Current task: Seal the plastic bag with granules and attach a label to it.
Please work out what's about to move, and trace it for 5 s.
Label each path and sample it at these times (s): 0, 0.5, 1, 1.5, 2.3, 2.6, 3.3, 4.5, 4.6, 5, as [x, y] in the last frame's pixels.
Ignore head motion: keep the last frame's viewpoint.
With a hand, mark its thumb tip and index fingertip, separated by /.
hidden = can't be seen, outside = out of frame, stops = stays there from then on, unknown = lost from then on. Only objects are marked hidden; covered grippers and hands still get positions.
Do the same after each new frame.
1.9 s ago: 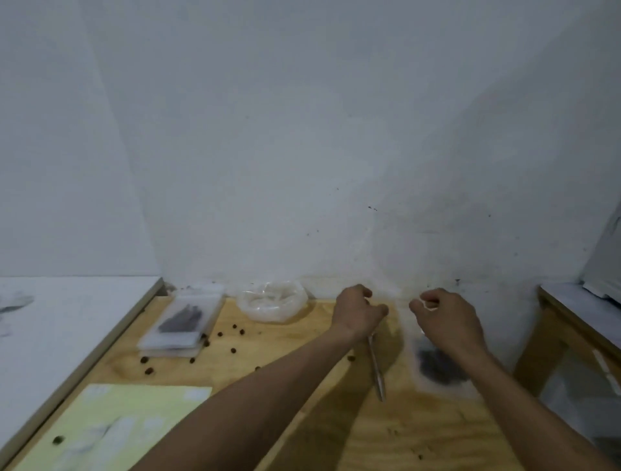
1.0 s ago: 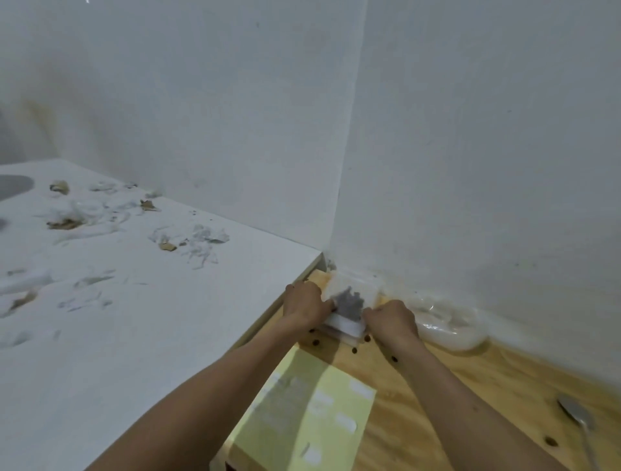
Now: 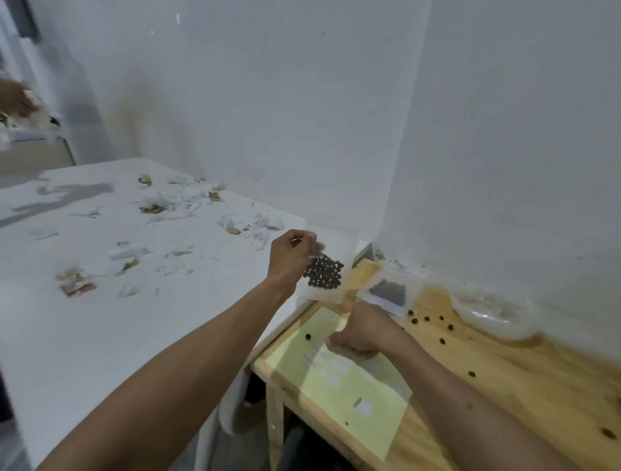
clear plastic bag of black granules: [325, 269] [330, 275] [395, 279] [447, 289] [457, 295] [485, 314] outside outside outside hidden
small white label: hidden [332, 331] [404, 255] [449, 260] [460, 265] [497, 288] outside outside outside hidden
left hand: [314, 233]/[315, 240] [319, 240]/[321, 246] [380, 240]/[384, 244] [436, 249]/[438, 255] [456, 266]/[451, 264] [478, 286]/[478, 279] outside [457, 275]/[447, 267] [417, 277]/[410, 275] [383, 284]/[369, 286]
right hand: [331, 343]/[349, 332] [341, 331]/[346, 338] [413, 253]/[412, 251] [453, 256]/[454, 258] [464, 262]/[497, 264] [498, 286]/[497, 293] outside [511, 308]/[504, 308] [472, 306]/[470, 321] [414, 302]/[417, 312]

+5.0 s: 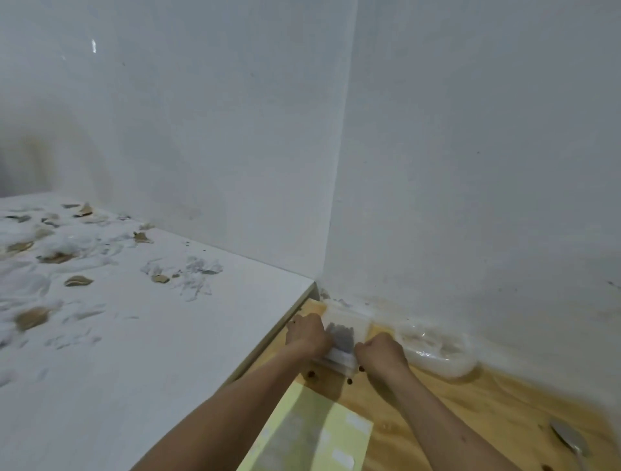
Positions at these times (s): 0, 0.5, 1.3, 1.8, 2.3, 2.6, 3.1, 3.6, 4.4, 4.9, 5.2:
clear plastic bag of black granules: [342, 337] [340, 312] [284, 316] [281, 322] [283, 328] [283, 330] [284, 330] [323, 334] [417, 342] [496, 380] [587, 415]
small white label: hidden hidden hidden hidden hidden hidden hidden [323, 304] [425, 312] [509, 352] [603, 385]
left hand: [328, 329]/[314, 331] [328, 280]/[321, 291] [270, 278]/[270, 278] [267, 284]/[269, 284] [270, 289]/[273, 290] [272, 289]/[274, 292] [272, 292]/[275, 293] [311, 290]/[315, 294] [423, 314]/[417, 304] [495, 350]/[494, 341] [578, 377]/[572, 368]
right hand: [360, 347]/[364, 357] [367, 325]/[364, 325] [265, 426]/[273, 393] [275, 430]/[276, 421] [270, 430]/[270, 422] [266, 425]/[270, 425] [266, 413]/[264, 414] [333, 311]/[331, 305] [428, 311]/[472, 295] [525, 354]/[527, 375] outside/[620, 414]

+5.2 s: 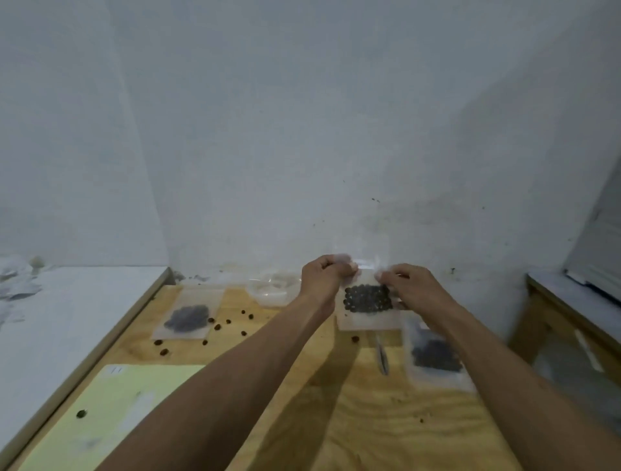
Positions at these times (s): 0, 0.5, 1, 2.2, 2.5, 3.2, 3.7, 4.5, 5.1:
clear plastic bag of black granules: [367, 292] [454, 359] [457, 354] hidden hidden hidden hidden hidden [424, 352]
clear plastic bag of black granules: [189, 316] [189, 316] [189, 316] [187, 314] [180, 300] [76, 327] [77, 335] [99, 335] [220, 305]
small white label: [367, 268] [440, 331] [438, 330] hidden hidden hidden hidden hidden [426, 330]
small white label: hidden hidden hidden hidden hidden hidden hidden [97, 365] [227, 277]
left hand: [354, 269]/[351, 264] [421, 339]/[408, 331] [420, 336]/[411, 330] [160, 312]/[161, 308] [162, 291]/[162, 291] [43, 301]/[49, 298] [45, 308]/[53, 305] [77, 308]/[87, 302] [221, 267]/[224, 266]
right hand: [377, 274]/[377, 282] [452, 339]/[469, 353] [448, 334]/[468, 349] [207, 308]/[213, 310] [208, 297]/[205, 295] [77, 447]/[115, 426] [103, 446]/[101, 428] [107, 376]/[111, 361] [231, 277]/[236, 278]

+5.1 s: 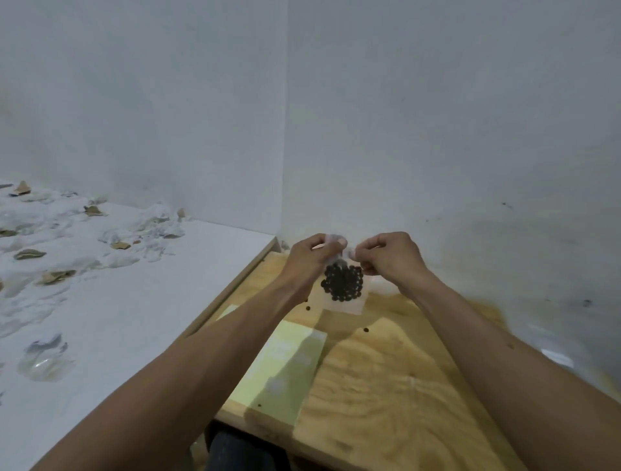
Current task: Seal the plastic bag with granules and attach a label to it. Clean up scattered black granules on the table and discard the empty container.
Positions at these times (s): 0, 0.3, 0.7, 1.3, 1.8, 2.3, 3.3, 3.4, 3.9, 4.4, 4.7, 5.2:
clear plastic bag of black granules: [343, 276] [385, 273] [472, 299] [595, 407] [566, 398] stops
small white label: [348, 253] [387, 248] [473, 276] [576, 378] hidden hidden hidden hidden hidden hidden hidden hidden
loose black granules: [322, 299] [322, 299] [322, 299] [322, 299] [322, 299] [322, 299] [322, 299] [322, 299] [342, 294] [329, 290] [321, 287] hidden
left hand: [345, 243]/[345, 242] [382, 248]/[378, 241] [463, 279]/[460, 274] [551, 379]/[536, 367] [428, 291]/[428, 286] [315, 307]/[307, 291] [295, 271]/[299, 270] [288, 273]/[303, 273] [287, 306]/[278, 304] [285, 308]/[259, 300] [255, 262]/[252, 267] [232, 326]/[223, 313]
right hand: [352, 254]/[356, 256] [388, 245]/[421, 241] [482, 281]/[485, 291] [599, 391]/[618, 402] [473, 305]/[467, 299] [349, 293]/[339, 285] [343, 275]/[337, 283] [334, 283]/[339, 290] [329, 282]/[333, 286] [318, 298]/[323, 300] [322, 279]/[316, 279] [257, 290]/[262, 289]

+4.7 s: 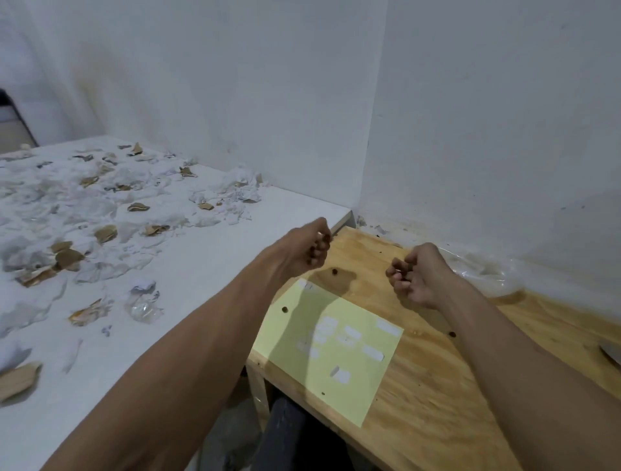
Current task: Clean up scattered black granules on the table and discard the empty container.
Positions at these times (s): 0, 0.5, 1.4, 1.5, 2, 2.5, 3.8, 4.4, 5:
empty clear plastic container: [482, 274] [482, 274] [482, 274] [482, 274] [482, 274] [504, 278] [396, 247] outside outside
left hand: [328, 238]/[325, 243] [299, 303]/[291, 287] [429, 300]/[415, 300] [433, 308]/[424, 299] [435, 295]/[421, 300] [465, 252]/[455, 277] [419, 247]/[406, 249] outside outside
right hand: [402, 266]/[396, 265] [328, 268]/[332, 267] [447, 335]/[453, 328] [447, 332]/[451, 329] [591, 336]/[606, 369] [601, 351]/[608, 367] [418, 315]/[426, 319] outside unknown

